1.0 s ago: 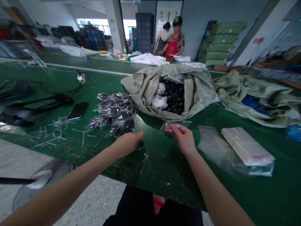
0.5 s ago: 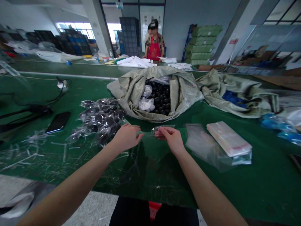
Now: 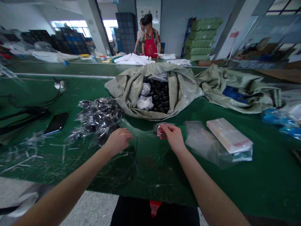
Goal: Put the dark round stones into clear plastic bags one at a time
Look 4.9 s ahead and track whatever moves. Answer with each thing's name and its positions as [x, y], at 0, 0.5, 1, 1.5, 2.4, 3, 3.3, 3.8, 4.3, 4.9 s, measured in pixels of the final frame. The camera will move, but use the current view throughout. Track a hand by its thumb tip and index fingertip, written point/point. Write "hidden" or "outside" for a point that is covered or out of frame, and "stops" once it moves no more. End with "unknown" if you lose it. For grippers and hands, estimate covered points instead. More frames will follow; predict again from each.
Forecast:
clear plastic bag: [161, 129] [158, 131] [157, 131] [161, 125] [161, 108] [160, 104] [159, 105] [159, 106] [158, 107] [154, 123]
left hand: [127, 138]/[131, 139] [106, 140]/[107, 139] [143, 138]/[144, 130] [162, 122]/[161, 122] [156, 104]/[155, 105] [153, 105]/[151, 110] [153, 107]/[151, 112] [152, 107]/[150, 112] [151, 107]/[150, 113] [151, 121]/[147, 122]
right hand: [161, 124]/[160, 128] [158, 126]/[157, 130] [156, 127]/[156, 132] [161, 115]/[164, 125] [162, 107]/[163, 112] [169, 110]/[170, 114] [171, 108]/[172, 114] [168, 107]/[171, 115] [166, 112]/[168, 120] [155, 127]/[155, 128]

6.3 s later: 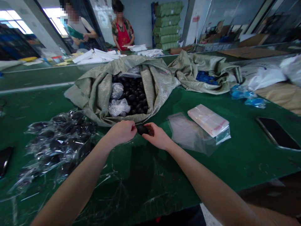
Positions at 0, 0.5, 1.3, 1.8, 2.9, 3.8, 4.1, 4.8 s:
clear plastic bag: [139, 132] [142, 132] [144, 132] [132, 126] [131, 115] [135, 125] [133, 129] [130, 127]
dark round stone: [142, 130] [144, 131] [145, 132] [128, 128] [125, 110] [129, 116] [126, 139] [127, 134]
left hand: [135, 128]/[133, 132] [139, 127]/[136, 130] [140, 128]/[139, 131] [129, 118]/[130, 126] [122, 111]/[124, 115] [131, 119]/[134, 120] [129, 118]/[130, 121] [124, 115]/[125, 119]
right hand: [143, 135]/[144, 127] [144, 137]/[143, 127] [143, 137]/[140, 129] [135, 130]/[130, 122] [132, 106]/[132, 98] [135, 118]/[133, 112] [136, 124]/[141, 124] [136, 127]/[136, 130]

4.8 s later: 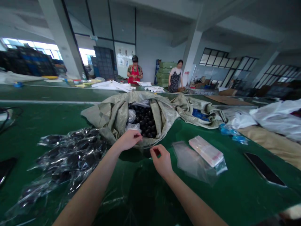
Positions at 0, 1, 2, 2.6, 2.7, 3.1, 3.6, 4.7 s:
clear plastic bag: [146, 148] [157, 151] [162, 152] [163, 152] [162, 150] [163, 151] [166, 155] [161, 150]
dark round stone: [147, 153] [158, 155] [162, 155] [163, 155] [162, 154] [164, 152] [168, 156] [162, 152]
left hand: [142, 137]/[142, 141] [150, 140]/[149, 145] [166, 142]/[163, 144] [162, 140]/[163, 141] [159, 136]/[159, 136] [132, 131]/[130, 133] [130, 163]/[124, 155] [158, 152]/[155, 154]
right hand: [152, 149]/[152, 151] [164, 144]/[163, 144] [166, 143]/[163, 143] [166, 144]/[165, 145] [168, 143]/[166, 145] [170, 141]/[169, 143] [171, 141]/[171, 142] [168, 143]/[167, 143]

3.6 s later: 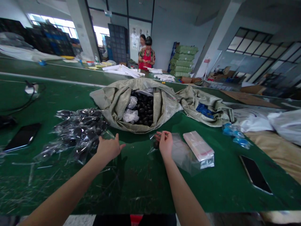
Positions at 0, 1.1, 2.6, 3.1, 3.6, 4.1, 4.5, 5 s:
clear plastic bag: [155, 143] [151, 138] [147, 141] [146, 144] [146, 142] [146, 138] [146, 141] [146, 141]
dark round stone: [156, 144] [152, 140] [148, 143] [146, 147] [146, 145] [147, 141] stops
left hand: [123, 144]/[119, 136] [148, 139]/[146, 141] [142, 140]/[140, 141] [143, 144]/[139, 145] [143, 137]/[141, 137] [142, 136]/[140, 136] [142, 136]/[140, 135] [139, 130]/[138, 137]
right hand: [162, 132]/[163, 132] [160, 133]/[159, 133] [155, 135]/[154, 135] [151, 138]/[151, 138] [151, 137]/[152, 138] [153, 137]/[153, 137] [152, 138]/[153, 137] [154, 139]/[153, 138]

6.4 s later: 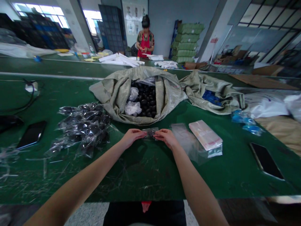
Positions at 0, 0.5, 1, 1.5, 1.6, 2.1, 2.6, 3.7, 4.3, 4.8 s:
clear plastic bag: [150, 134] [150, 133] [150, 133] [151, 133] [151, 132] [151, 133] [88, 112] hidden hidden hidden
dark round stone: [152, 134] [150, 134] [150, 134] [152, 133] [151, 133] [151, 134] [88, 113] hidden hidden hidden
clear plastic bag: hidden hidden hidden hidden hidden hidden hidden [180, 131] [146, 130] [146, 129]
dark round stone: hidden hidden hidden hidden hidden hidden hidden [150, 100] [138, 136] [138, 136]
left hand: [145, 133]/[145, 134] [145, 135]/[145, 134] [146, 135]/[145, 135] [148, 133]/[145, 133] [148, 133]/[144, 133] [148, 137]/[145, 133] [90, 119]/[93, 116] [150, 103]/[151, 99] [145, 128]/[146, 133] [145, 131]/[146, 135]
right hand: [155, 133]/[157, 134] [155, 136]/[155, 135] [155, 136]/[155, 136] [155, 135]/[156, 132] [156, 134]/[156, 132] [154, 135]/[155, 132] [156, 129]/[156, 128] [181, 132]/[177, 134] [149, 134]/[145, 133] [147, 134]/[145, 134]

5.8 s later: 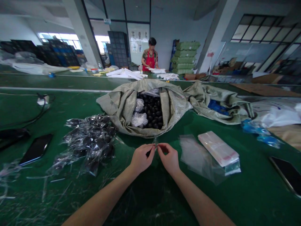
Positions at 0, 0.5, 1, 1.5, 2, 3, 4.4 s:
clear plastic bag: [156, 144] [157, 140] [152, 122] [154, 122] [153, 123] [158, 122] [158, 122]
dark round stone: [148, 153] [151, 146] [146, 134] [145, 136] [143, 138] [149, 131] [148, 122]
left hand: [154, 149]/[158, 149] [155, 141]/[154, 146] [152, 130]/[156, 130] [150, 128]/[151, 132] [147, 129]/[146, 135] [151, 124]/[151, 125] [153, 119]/[154, 124]
right hand: [159, 147]/[158, 146] [159, 142]/[161, 137] [153, 127]/[153, 126] [160, 127]/[159, 130] [163, 127]/[163, 133] [165, 123]/[164, 127] [164, 124]/[161, 123]

